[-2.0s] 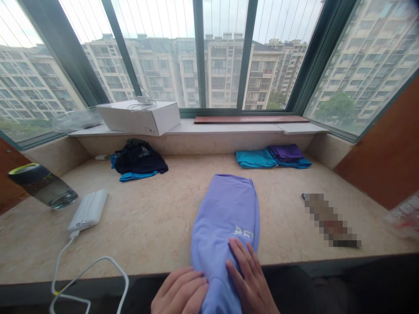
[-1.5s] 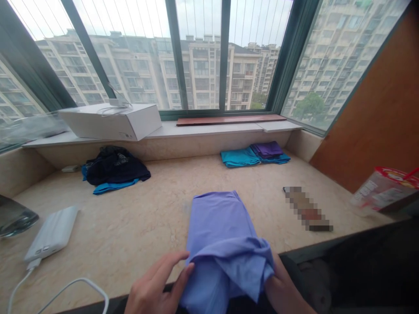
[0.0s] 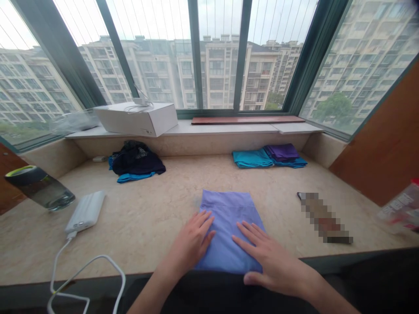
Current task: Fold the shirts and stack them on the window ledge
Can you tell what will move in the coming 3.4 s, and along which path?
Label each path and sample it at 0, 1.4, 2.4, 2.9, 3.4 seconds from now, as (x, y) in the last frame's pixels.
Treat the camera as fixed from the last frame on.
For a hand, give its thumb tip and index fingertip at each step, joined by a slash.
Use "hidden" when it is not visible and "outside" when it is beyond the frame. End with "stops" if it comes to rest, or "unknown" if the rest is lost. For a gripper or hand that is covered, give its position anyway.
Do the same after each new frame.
lavender shirt: (228, 230) (231, 237) (229, 228) (238, 238) (225, 191)
left hand: (213, 234)/(217, 220) (201, 241)/(215, 227) (207, 218)/(202, 213) (226, 253)/(228, 233) (223, 212)/(224, 208)
right hand: (247, 280)/(232, 239) (249, 228)/(248, 208) (250, 208)/(247, 212) (243, 215)/(239, 211) (241, 221)/(233, 204)

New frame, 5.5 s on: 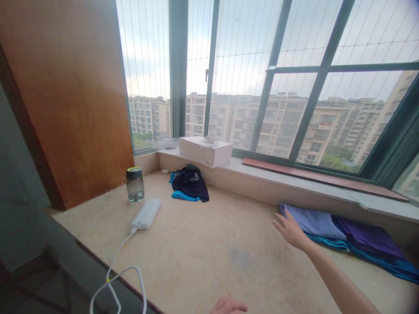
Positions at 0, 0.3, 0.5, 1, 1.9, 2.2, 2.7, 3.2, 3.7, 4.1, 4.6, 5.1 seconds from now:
navy shirt with patterned shoulders: (191, 182) (191, 182) (191, 182) (191, 182) (193, 180) (194, 179) (231, 205) (278, 237) (262, 254) (264, 262) (264, 271) (262, 269)
right hand: (275, 224)/(276, 217) (281, 260)/(275, 251) (289, 257)/(283, 253) (299, 257)/(292, 254) (295, 260)/(289, 256) (292, 258)/(285, 256) (279, 266)/(277, 242) (324, 248)/(305, 239) outside/(277, 289) (286, 264)/(281, 251) unknown

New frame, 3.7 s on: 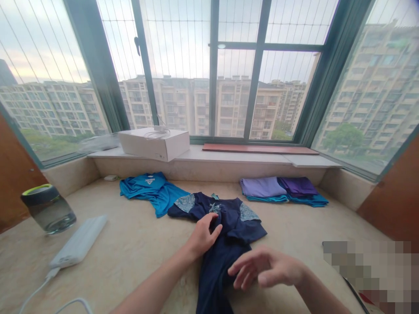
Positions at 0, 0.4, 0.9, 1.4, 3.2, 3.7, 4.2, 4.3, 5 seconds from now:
navy shirt with patterned shoulders: (223, 237) (225, 244) (225, 253) (223, 252) (221, 298) (235, 290) (277, 290) (276, 286) (273, 291)
left hand: (220, 225)/(220, 218) (224, 232)/(230, 224) (225, 234)/(231, 228) (225, 230)/(230, 225) unknown
right hand: (261, 281)/(233, 268) (245, 235)/(241, 226) unknown

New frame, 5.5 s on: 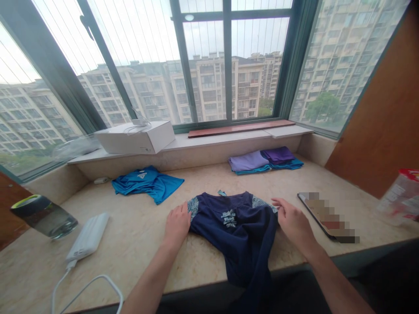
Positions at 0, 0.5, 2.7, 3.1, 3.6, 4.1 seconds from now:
navy shirt with patterned shoulders: (239, 234) (239, 232) (219, 219) (221, 229) (220, 232) (221, 234)
left hand: (189, 212)/(188, 203) (184, 208)/(187, 208) (161, 160)/(157, 155) (205, 203)/(201, 193) (193, 197)/(191, 189) (174, 194)/(166, 194)
right hand: (279, 209)/(270, 202) (263, 214)/(260, 209) unknown

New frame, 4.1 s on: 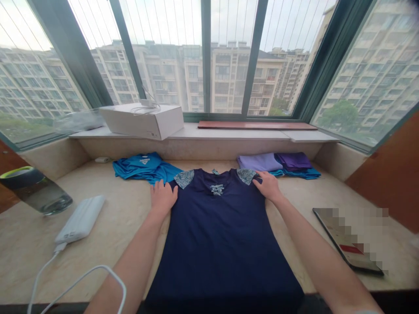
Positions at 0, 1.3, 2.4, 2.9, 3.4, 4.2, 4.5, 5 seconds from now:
left hand: (175, 187)/(167, 185) (176, 189)/(177, 184) (183, 188)/(187, 179) (199, 189)/(202, 179) (206, 195)/(207, 190) (209, 173)/(210, 165) (203, 177)/(205, 174) (191, 174)/(191, 174)
right hand: (254, 180)/(255, 172) (241, 190)/(235, 180) (232, 197)/(228, 189) (224, 207)/(220, 195) (226, 202)/(222, 194) (233, 181)/(234, 172) (226, 176)/(228, 167) (236, 171)/(235, 168)

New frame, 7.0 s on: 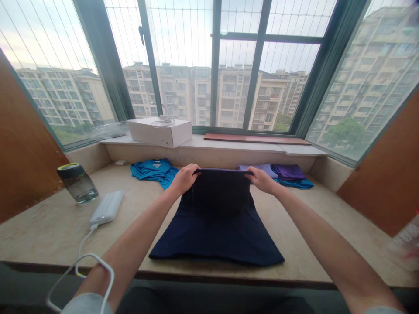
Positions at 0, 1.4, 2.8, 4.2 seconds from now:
navy shirt with patterned shoulders: (218, 220) (215, 208) (212, 220) (216, 245)
left hand: (199, 173)/(201, 173) (186, 222)/(201, 214) (219, 257)/(223, 239) (195, 254)/(202, 248)
right hand: (245, 176)/(244, 176) (259, 219)/(242, 211) (235, 222)/(228, 216) unknown

